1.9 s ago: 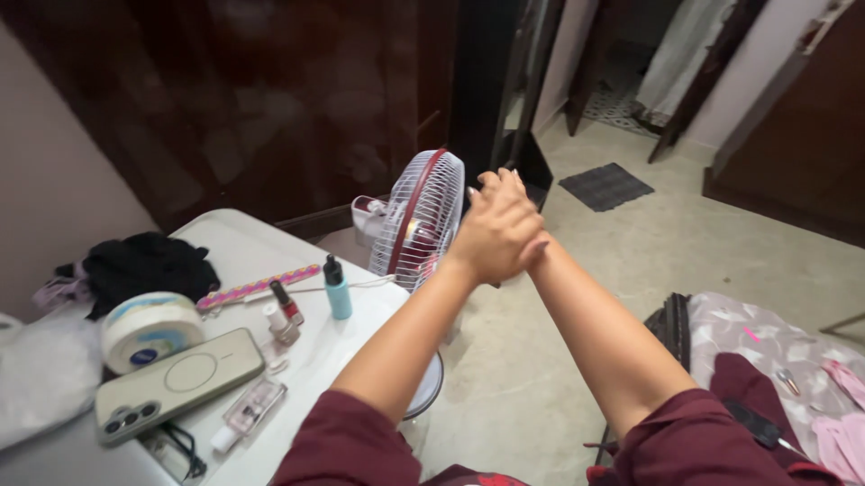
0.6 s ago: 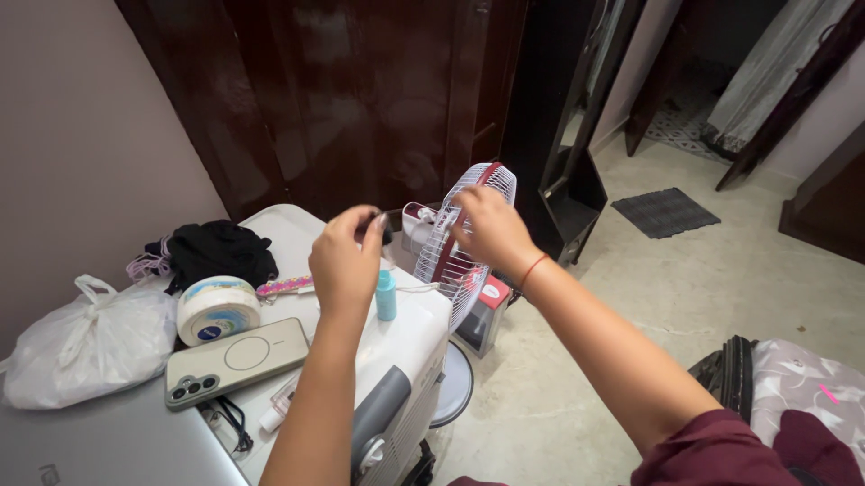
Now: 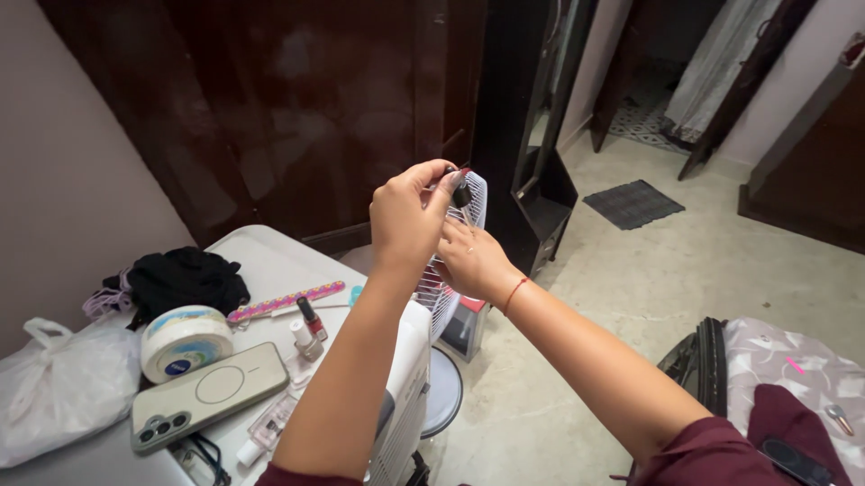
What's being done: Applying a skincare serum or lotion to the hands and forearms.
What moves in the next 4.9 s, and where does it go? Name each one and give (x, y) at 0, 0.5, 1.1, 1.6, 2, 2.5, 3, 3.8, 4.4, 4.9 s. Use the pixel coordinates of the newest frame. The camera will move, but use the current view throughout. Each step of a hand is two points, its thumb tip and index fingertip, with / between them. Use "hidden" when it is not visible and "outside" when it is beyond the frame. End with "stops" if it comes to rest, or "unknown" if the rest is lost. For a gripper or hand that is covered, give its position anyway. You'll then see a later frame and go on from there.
black dropper cap with pipette: (459, 193) (445, 197) (343, 249) (358, 271) (367, 284) stops
left hand: (456, 173)/(450, 167) (440, 177)/(436, 171) (340, 232)/(333, 229) (398, 264)/(373, 231) (549, 284)/(545, 247) (689, 314)/(647, 232) (724, 327)/(664, 264) (697, 231)/(681, 219) (657, 203)/(669, 230) (712, 223)/(719, 219)
right hand: (440, 269)/(427, 240) (441, 266)/(432, 236) (430, 269)/(427, 246) (435, 271)/(428, 246) (476, 269)/(463, 237) (583, 247)/(599, 201) (646, 262)/(643, 222) (655, 246)/(696, 208) (677, 230)/(717, 190) (668, 243)/(666, 233)

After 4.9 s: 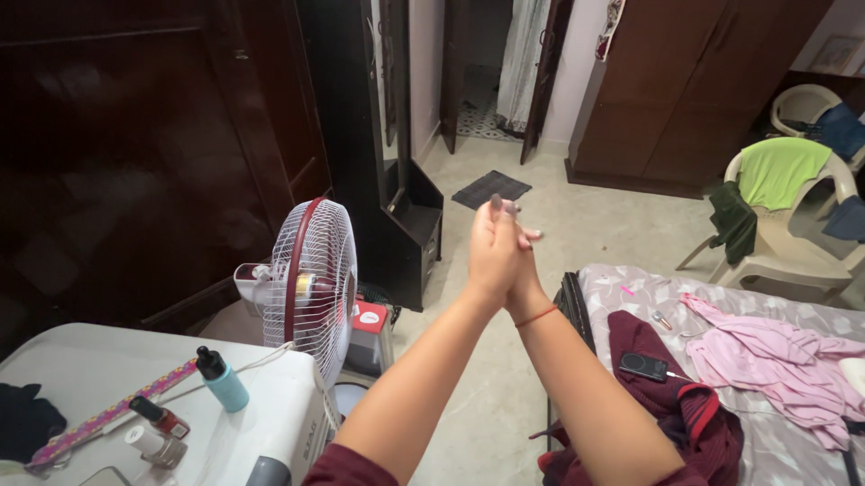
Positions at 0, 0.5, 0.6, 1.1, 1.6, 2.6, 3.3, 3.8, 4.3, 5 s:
left hand: (511, 207)/(517, 202) (469, 203)/(492, 226) (541, 234)/(531, 211) (490, 180)/(502, 174) (496, 200)/(507, 214) (437, 203)/(456, 235) (463, 199)/(468, 240) (425, 196)/(452, 244) (451, 177)/(466, 224) (527, 239)/(525, 231)
right hand: (496, 230)/(494, 221) (490, 212)/(499, 195) (517, 184)/(495, 192) (505, 212)/(487, 190) (476, 234)/(483, 190) (470, 264)/(470, 226) (475, 280)/(468, 253) (485, 316)/(464, 259) (577, 214)/(504, 224) (493, 289)/(486, 275)

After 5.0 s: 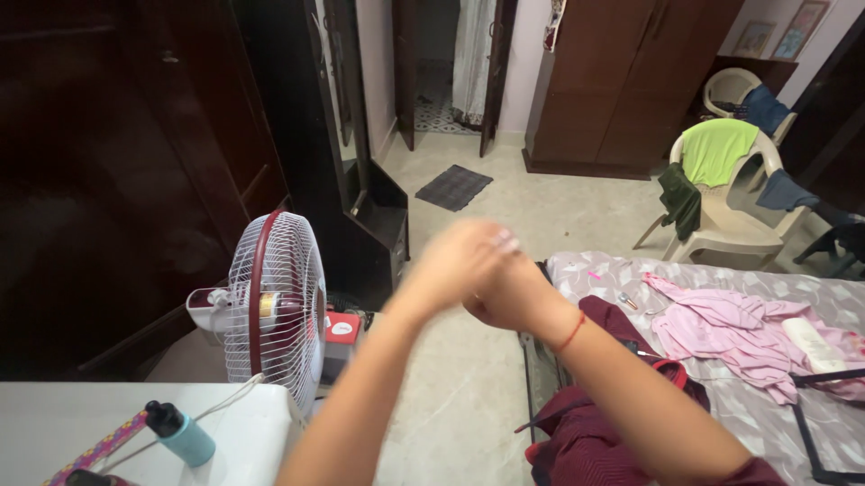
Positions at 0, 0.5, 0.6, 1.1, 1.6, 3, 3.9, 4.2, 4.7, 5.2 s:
left hand: (493, 236)/(490, 227) (546, 258)/(527, 226) (555, 272)/(527, 223) (517, 252)/(493, 256) (529, 292)/(492, 308) (541, 302)/(500, 306) (535, 305)/(497, 302) (483, 245)/(450, 255) (510, 287)/(476, 287) (535, 296)/(487, 270)
right hand: (464, 290)/(454, 276) (460, 272)/(445, 242) (463, 272)/(449, 243) (455, 288)/(440, 265) (479, 357)/(480, 348) (493, 345)/(499, 339) (492, 337)/(495, 337) (513, 326)/(487, 309) (501, 319)/(485, 316) (503, 303)/(507, 306)

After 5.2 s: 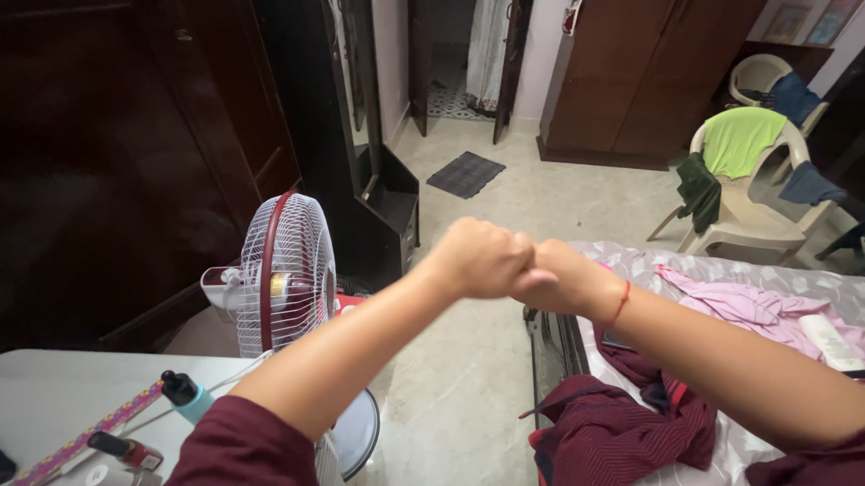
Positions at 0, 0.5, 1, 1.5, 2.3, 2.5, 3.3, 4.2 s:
left hand: (551, 281)/(503, 254) (483, 216)/(448, 219) (514, 254)/(472, 254) (559, 271)/(504, 245) (565, 292)/(542, 258) (541, 321)/(541, 298) (518, 187)/(532, 189) (538, 181)/(534, 121)
right hand: (517, 289)/(521, 291) (510, 276)/(488, 254) (499, 272)/(515, 267) (508, 271)/(516, 266) (513, 226)/(510, 157) (492, 253)/(467, 229) (561, 145)/(540, 223) (549, 211)/(530, 150)

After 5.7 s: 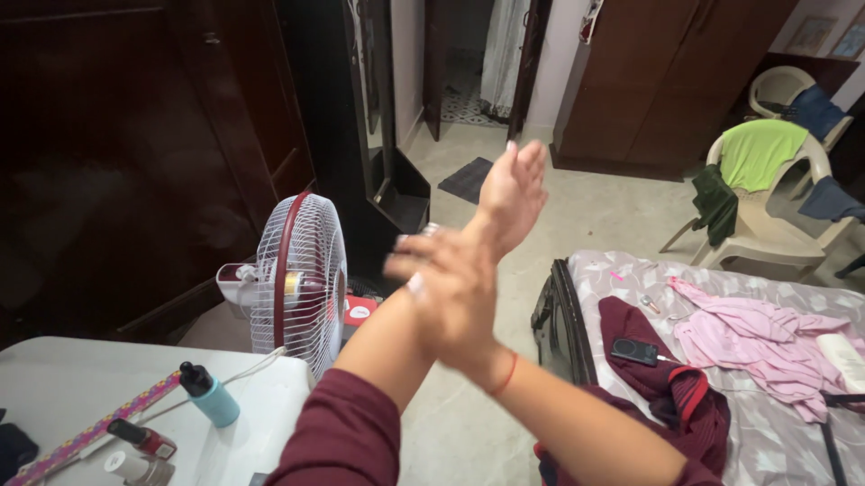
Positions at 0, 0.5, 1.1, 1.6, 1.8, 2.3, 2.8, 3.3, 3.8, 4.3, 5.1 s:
left hand: (513, 145)/(536, 144) (534, 242)/(558, 208) (505, 224)/(511, 190) (682, 411)/(691, 370) (599, 379)/(634, 326) (586, 287)/(576, 281) (596, 379)/(621, 321) (584, 289)/(569, 289) (752, 476)/(689, 455) (590, 399)/(620, 346) (757, 461)/(667, 441)
right hand: (419, 285)/(397, 261) (427, 284)/(411, 282) (508, 207)/(506, 182) (467, 195)/(476, 188) (446, 202)/(457, 192) (453, 234)/(453, 229) (435, 233)/(446, 230) (456, 263)/(456, 256) (474, 252)/(480, 248) (437, 233)/(455, 227) (459, 220)/(474, 215)

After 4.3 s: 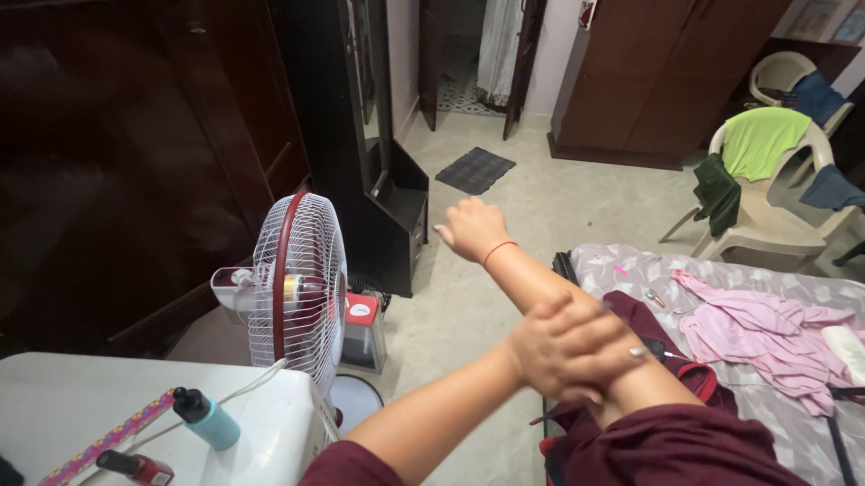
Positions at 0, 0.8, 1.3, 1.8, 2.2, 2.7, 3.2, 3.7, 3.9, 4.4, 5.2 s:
left hand: (605, 398)/(635, 344) (780, 462)/(682, 439) (619, 389)/(654, 344) (557, 303)/(570, 253) (619, 334)/(608, 303) outside/(743, 467) (603, 399)/(630, 335) (549, 330)/(558, 254) (535, 285)/(535, 233) (681, 343)/(625, 352) (668, 419)/(657, 363)
right hand: (441, 228)/(459, 222) (463, 214)/(479, 209) (516, 171)/(478, 176) (523, 189)/(493, 184) (536, 189)/(507, 184) (535, 195)/(502, 187) (532, 193)/(496, 186) (506, 210)/(480, 210) (495, 209)/(472, 213) (425, 316)/(419, 301) (435, 287)/(440, 281)

